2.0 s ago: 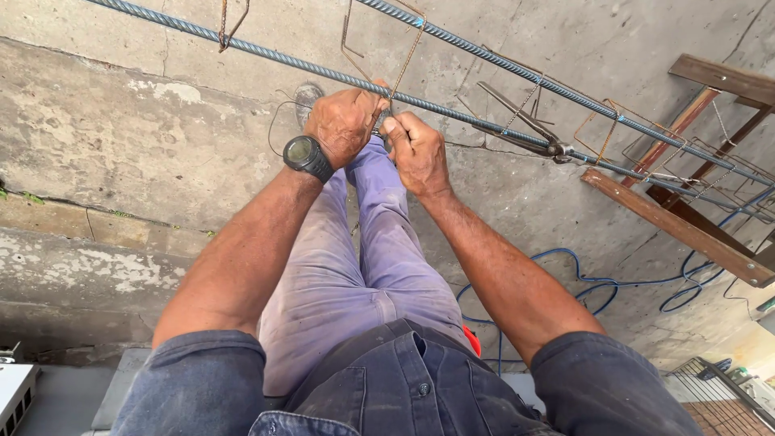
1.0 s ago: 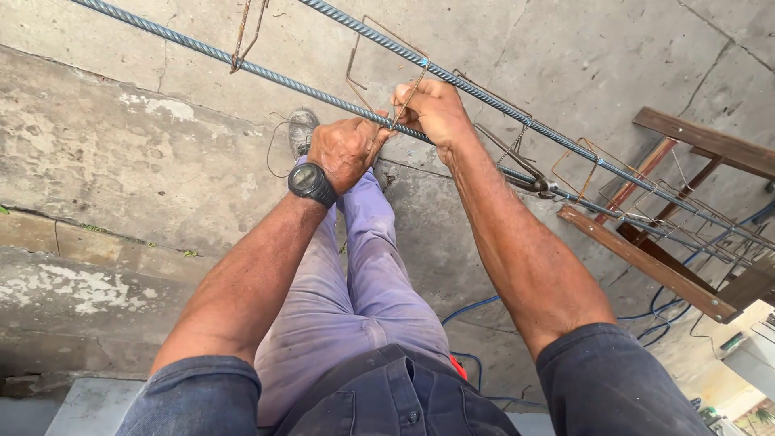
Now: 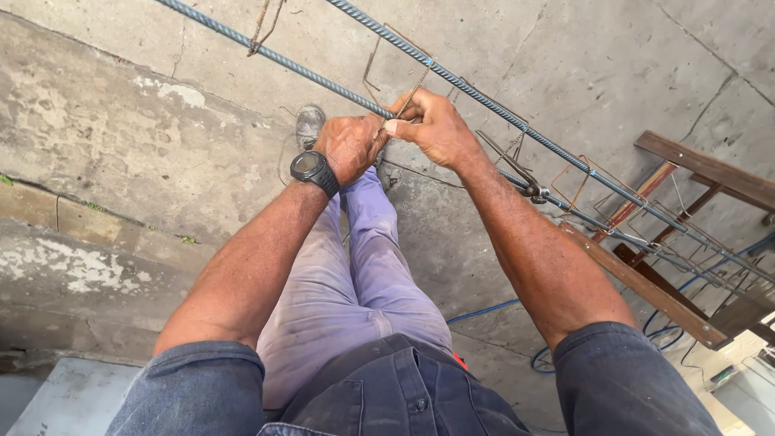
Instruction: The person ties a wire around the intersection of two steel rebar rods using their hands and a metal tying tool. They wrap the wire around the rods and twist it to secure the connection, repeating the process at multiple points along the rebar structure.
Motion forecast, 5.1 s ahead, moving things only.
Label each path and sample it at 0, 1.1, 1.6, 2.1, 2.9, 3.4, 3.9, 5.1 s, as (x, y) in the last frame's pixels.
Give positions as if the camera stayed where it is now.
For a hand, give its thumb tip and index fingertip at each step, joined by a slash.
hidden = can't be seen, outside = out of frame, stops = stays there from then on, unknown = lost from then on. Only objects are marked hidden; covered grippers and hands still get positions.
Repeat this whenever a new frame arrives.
steel tying pincers: (513, 170) (513, 170) (513, 170) (513, 170) (528, 191) (509, 239) (366, 200) (347, 194)
thin tie wire: (378, 137) (391, 121) (386, 113) (383, 134) (350, 183) (359, 158) (351, 162) (366, 153)
left hand: (390, 130)/(376, 129) (392, 139)/(389, 146) (379, 137)/(379, 127) (376, 151)/(385, 138) (368, 152)/(376, 133) (372, 148)/(382, 129) (372, 146)/(374, 132) (394, 162)/(362, 152)
right hand: (388, 130)/(391, 112) (387, 121)/(386, 121) (389, 117)/(389, 122) (382, 125)/(393, 128) (543, 211)/(559, 208) (492, 263)/(476, 270) (366, 213)/(363, 200) (345, 197)/(329, 212)

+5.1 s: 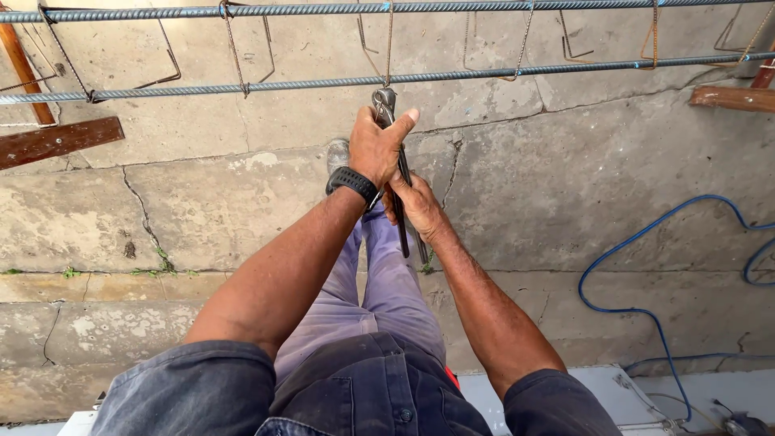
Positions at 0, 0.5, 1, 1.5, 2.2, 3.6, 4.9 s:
steel tying pincers: (395, 167) (387, 157) (391, 172) (396, 164) (393, 153) (379, 153) (384, 155)
thin tie wire: (387, 121) (427, 150) (470, 181) (425, 155) (449, 153) (418, 170) (426, 247)
left hand: (414, 114)/(387, 123) (412, 108)/(394, 127) (417, 104)/(399, 127) (386, 40)/(395, 76) (401, 79)/(368, 88) (396, 142)/(393, 147) (410, 143)/(403, 141)
right hand: (387, 169)/(383, 189) (377, 193)/(397, 185) (373, 227)/(377, 230) (379, 220)/(393, 227) (372, 210)/(380, 213) (399, 190)/(393, 206) (367, 227)/(372, 227)

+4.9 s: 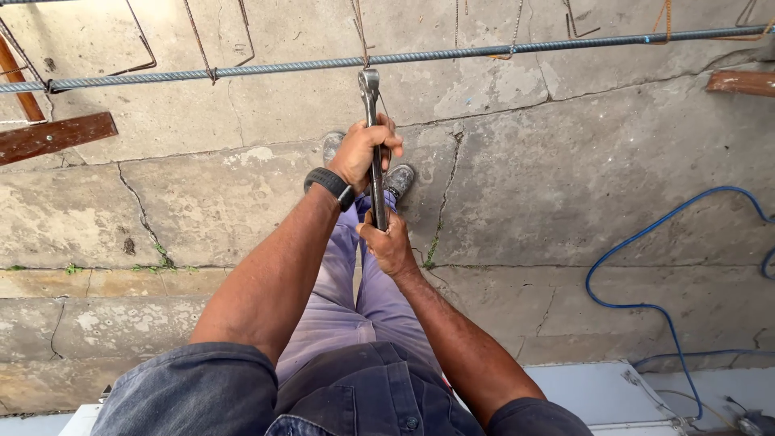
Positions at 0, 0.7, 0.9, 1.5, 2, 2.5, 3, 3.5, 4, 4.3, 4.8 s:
steel tying pincers: (375, 151) (364, 158) (367, 149) (378, 151) (413, 183) (470, 255) outside (514, 310) (425, 209) (465, 125) outside
thin tie wire: (418, 248) (389, 275) (365, 264) (381, 246) (425, 232) (486, 213) (440, 204) (378, 160) (356, 207) (317, 148) (281, 94)
left hand: (399, 139)/(393, 136) (399, 137)/(379, 157) (399, 135)/(379, 154) (401, 131)/(381, 157) (433, 207)/(424, 189) (476, 260)/(481, 258) (412, 232)/(422, 239) (344, 208)/(356, 217) (317, 207)/(341, 217) (307, 155)/(329, 155) (278, 128)/(291, 120)
right hand: (358, 226)/(363, 226) (340, 224)/(346, 227) (341, 216)/(350, 226) (365, 227)/(380, 231) (400, 243)/(414, 241) (448, 304)/(425, 292) outside (525, 185)/(523, 155) (460, 120)/(416, 148) (433, 45)/(421, 68) outside

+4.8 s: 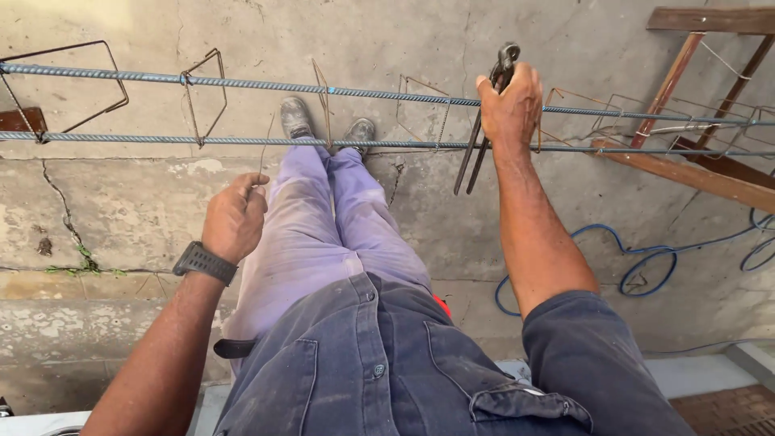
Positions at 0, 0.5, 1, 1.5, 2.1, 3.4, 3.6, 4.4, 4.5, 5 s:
thin tie wire: (263, 163) (264, 145) (266, 155) (320, 103) (332, 89) (338, 103) (335, 101) (334, 97) (333, 99) (334, 90)
left hand: (259, 192)/(268, 183) (262, 169)/(271, 158) (270, 155)/(281, 151) (315, 125)/(324, 108) (335, 99)/(335, 120) (335, 113)/(336, 118) (335, 111)/(341, 113) (337, 111)/(340, 111) (338, 112)/(342, 114) (330, 115)/(335, 124)
right hand: (483, 79)/(507, 83) (475, 60)/(498, 44) (319, 79)/(345, 86) (328, 77)/(336, 81) (333, 69)/(342, 74) (344, 108)/(360, 89) (348, 105)/(367, 90) (332, 85)/(342, 77) (329, 84)/(341, 78) (330, 83)/(337, 82)

